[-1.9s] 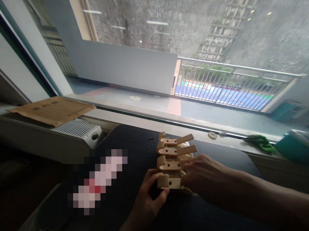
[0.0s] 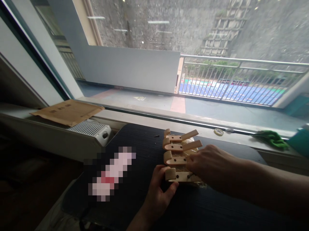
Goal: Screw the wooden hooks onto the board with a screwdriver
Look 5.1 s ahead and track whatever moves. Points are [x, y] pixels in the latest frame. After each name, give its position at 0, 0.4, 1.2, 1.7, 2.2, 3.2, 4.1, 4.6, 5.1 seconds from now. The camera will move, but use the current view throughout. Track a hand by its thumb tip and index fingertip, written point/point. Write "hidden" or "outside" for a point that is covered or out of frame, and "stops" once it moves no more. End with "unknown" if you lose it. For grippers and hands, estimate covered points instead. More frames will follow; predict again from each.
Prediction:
black-handled screwdriver: [195, 172] [195, 173] [195, 172] [206, 169] [198, 172] hidden hidden hidden [191, 174]

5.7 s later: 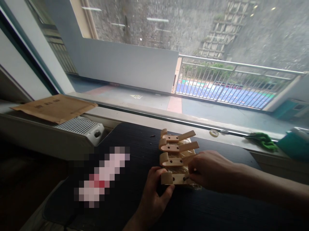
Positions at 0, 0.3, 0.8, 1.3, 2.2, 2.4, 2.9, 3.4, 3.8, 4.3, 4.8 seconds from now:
black-handled screwdriver: [191, 175] [189, 176] [188, 178] [188, 177] [188, 176] [200, 174] [196, 173] [188, 175] [191, 174] [188, 176] [188, 176]
right hand: [193, 174]/[196, 179] [194, 182]/[201, 191] [192, 178]/[192, 180] [197, 178]/[199, 184] [194, 178]/[197, 182] [199, 174]/[202, 176] [200, 174]/[203, 181] [197, 174]/[199, 185] [195, 173]/[197, 178] [196, 176]/[200, 185] [191, 174]/[192, 176]

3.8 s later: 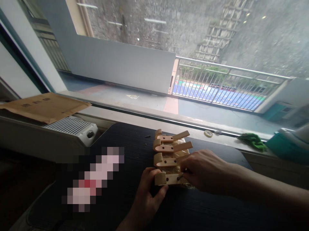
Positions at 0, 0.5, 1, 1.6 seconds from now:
right hand: [188, 173]/[190, 178] [190, 176]/[193, 185] [185, 174]/[185, 176] [187, 174]/[190, 178]

